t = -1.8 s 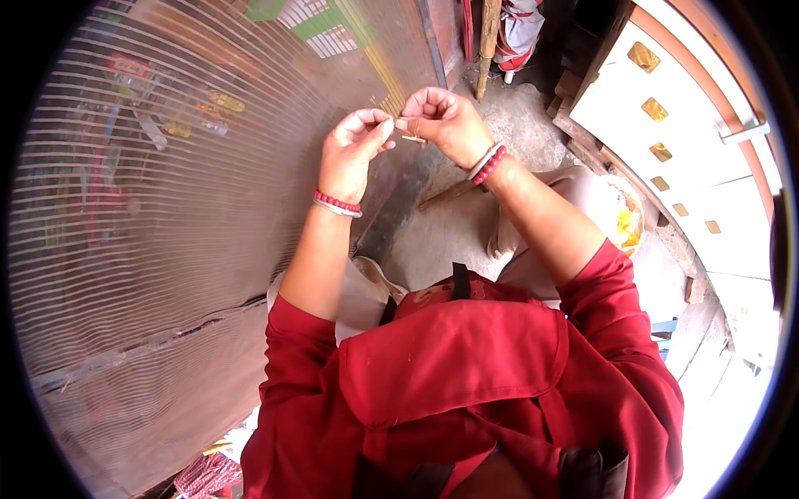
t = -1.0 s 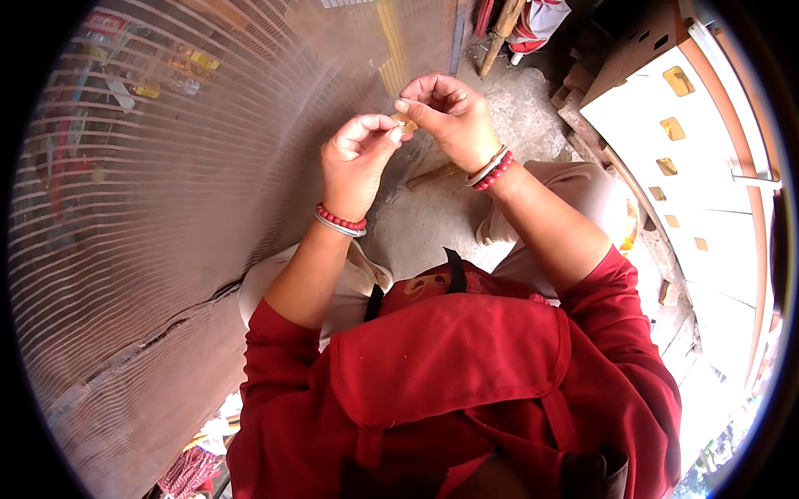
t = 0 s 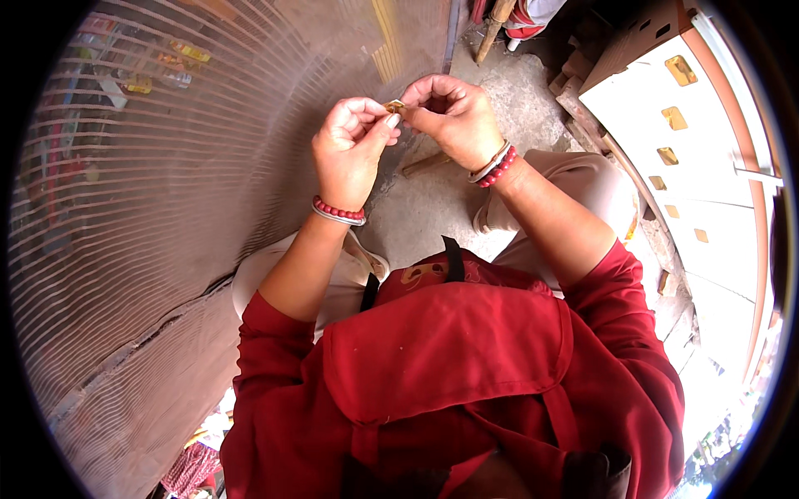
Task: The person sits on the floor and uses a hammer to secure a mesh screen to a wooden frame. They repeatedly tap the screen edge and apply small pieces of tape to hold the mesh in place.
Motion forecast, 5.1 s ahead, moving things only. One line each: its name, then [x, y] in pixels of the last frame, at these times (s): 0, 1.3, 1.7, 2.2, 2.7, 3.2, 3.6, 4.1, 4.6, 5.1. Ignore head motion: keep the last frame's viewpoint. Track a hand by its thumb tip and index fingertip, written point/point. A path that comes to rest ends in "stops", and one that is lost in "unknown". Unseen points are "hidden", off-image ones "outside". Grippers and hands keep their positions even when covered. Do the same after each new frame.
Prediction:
small gold and white cardboard piece with nail: [395, 109] [408, 92] [337, 122] [406, 80] [396, 90] [379, 105] [400, 108] [370, 108] [378, 109] [405, 97]
left hand: [393, 117]/[384, 106] [385, 126]/[384, 113] [456, 114]/[458, 104] [573, 112]/[575, 99] [373, 114]/[377, 95] [364, 115]/[368, 104] [385, 114]/[389, 107] [369, 119]/[369, 106] [369, 118]/[375, 108] [396, 111]/[395, 99]
right hand: [407, 112]/[406, 104] [417, 92]/[408, 87] [367, 137]/[354, 126] [429, 119]/[416, 104] [407, 91]/[407, 83] [387, 95]/[384, 97] [411, 93]/[404, 97] [388, 109]/[387, 105] [391, 103]/[390, 102] [415, 98]/[408, 93]

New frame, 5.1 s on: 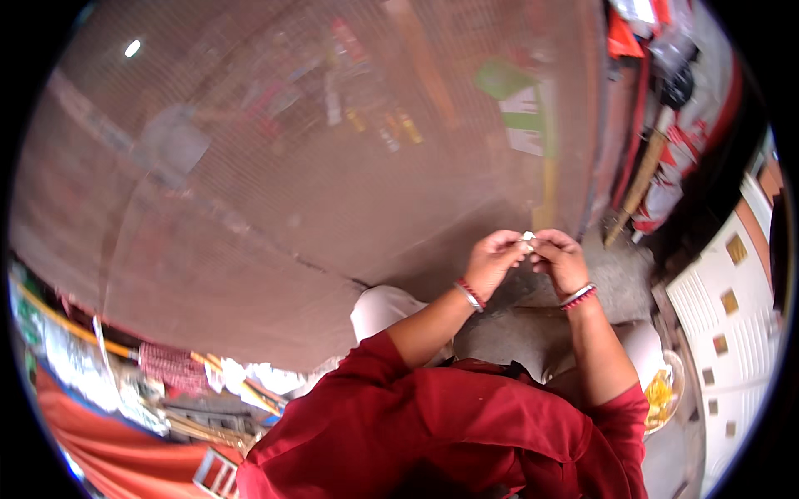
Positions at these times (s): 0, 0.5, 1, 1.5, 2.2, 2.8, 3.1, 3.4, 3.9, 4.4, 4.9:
small gold and white cardboard piece with nail: [528, 238] [526, 237] [523, 241] [520, 240] [523, 240] [510, 241] [495, 249] [497, 256] [504, 250] [496, 256] [497, 265]
left hand: [520, 244]/[523, 238] [430, 227]/[430, 215] [260, 245]/[251, 231] [246, 303]/[241, 294] [237, 311]/[228, 305] [223, 338]/[216, 335] [410, 307]/[416, 291] [487, 261]/[491, 246] [500, 259]/[501, 252] [495, 257]/[489, 237] [495, 259]/[495, 249]
right hand: [533, 241]/[531, 237] [534, 235]/[534, 234] [530, 239]/[530, 238] [528, 237]/[527, 236] [529, 237]/[528, 235] [517, 240]/[517, 238] [504, 252]/[499, 244] [503, 257]/[499, 249] [506, 258]/[504, 250] [510, 260]/[505, 250] [511, 264]/[513, 260]

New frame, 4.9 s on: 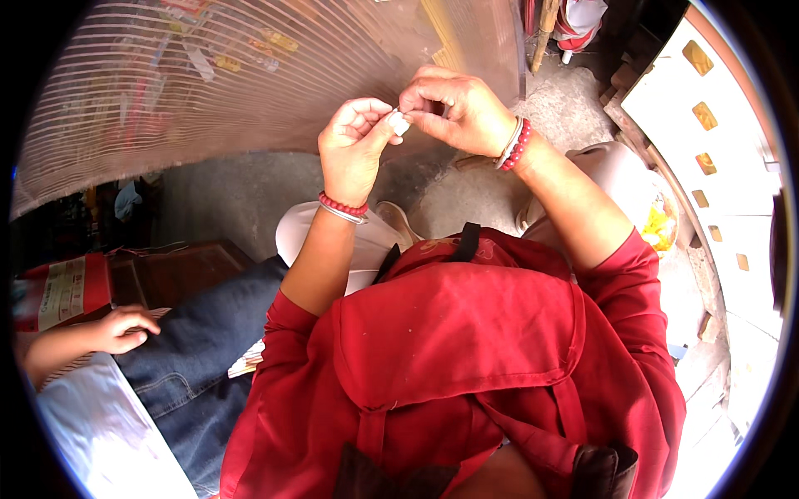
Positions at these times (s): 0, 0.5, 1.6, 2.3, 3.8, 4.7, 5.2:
small gold and white cardboard piece with nail: [398, 121] [392, 108] [417, 80] [499, 30] [486, 21] outside outside
left hand: [394, 115]/[389, 104] [393, 113]/[386, 97] [416, 85]/[414, 73] [493, 19]/[494, 13] outside outside outside
right hand: [416, 113]/[415, 108] [416, 116]/[418, 108] [431, 84]/[429, 80] [501, 35]/[501, 35] [490, 23]/[491, 21] outside outside

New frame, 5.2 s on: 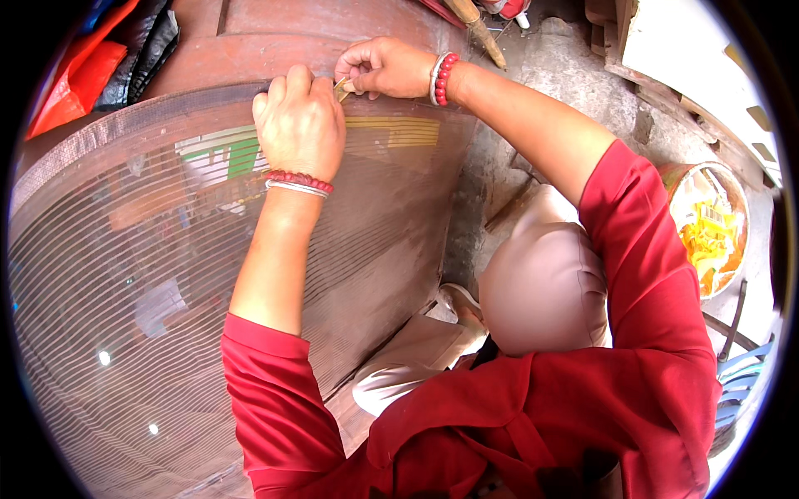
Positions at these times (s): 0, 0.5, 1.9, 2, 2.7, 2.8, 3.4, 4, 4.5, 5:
wooden-handled hatchet hammer: [516, 196] [516, 196] [529, 180] [530, 179] [532, 180] [532, 180] [532, 180] [532, 180] [532, 180] hidden
right hand: [345, 90]/[342, 85] [342, 86]/[349, 80] [528, 190]/[543, 197] [529, 187]/[541, 194] [517, 157]/[522, 152] [485, 120]/[487, 110] [449, 104]/[450, 99] [451, 104]/[451, 100] [432, 82]/[436, 71] [355, 88]/[357, 80]

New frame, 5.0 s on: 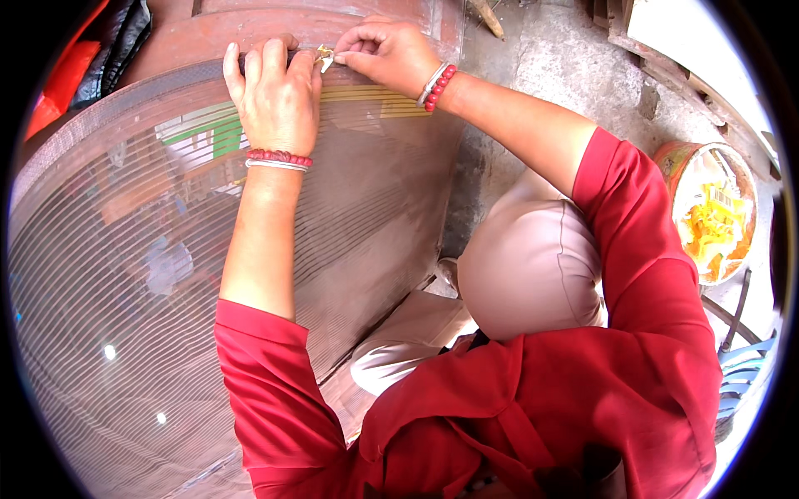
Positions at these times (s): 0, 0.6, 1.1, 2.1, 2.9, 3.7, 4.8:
wooden-handled hatchet hammer: hidden hidden hidden hidden [539, 140] [472, 67] [400, 75]
right hand: [339, 57]/[341, 50] [328, 58]/[329, 56] [327, 60]/[327, 55] [339, 58]/[336, 53] [532, 166]/[545, 167] [439, 94]/[448, 95] [384, 109]/[400, 111]

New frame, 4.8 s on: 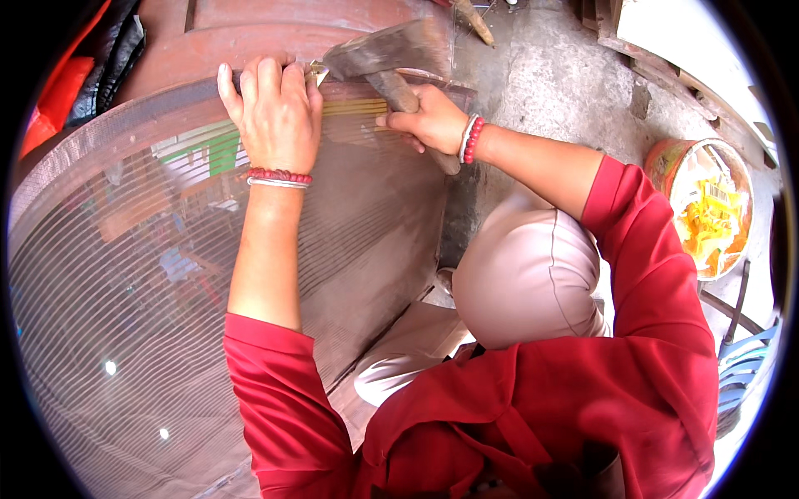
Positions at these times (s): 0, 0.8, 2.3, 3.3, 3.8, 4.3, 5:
small gold and white cardboard piece with nail: [318, 74] [314, 72] [313, 76] [322, 56] stops
wooden-handled hatchet hammer: [395, 87] [399, 86] [386, 85] [591, 142] [625, 187] [601, 192] [595, 200]
left hand: [311, 83]/[302, 72] [308, 83]/[298, 70] [306, 84]/[299, 68] [376, 303]/[356, 294] [451, 311]/[443, 300] [461, 305]/[456, 295] [461, 304]/[457, 297]
right hand: [380, 122]/[396, 124] [379, 115]/[395, 116] [386, 111]/[384, 93] [595, 173]/[606, 170] [615, 200]/[622, 200] [591, 187]/[594, 189] [584, 231]/[583, 233]

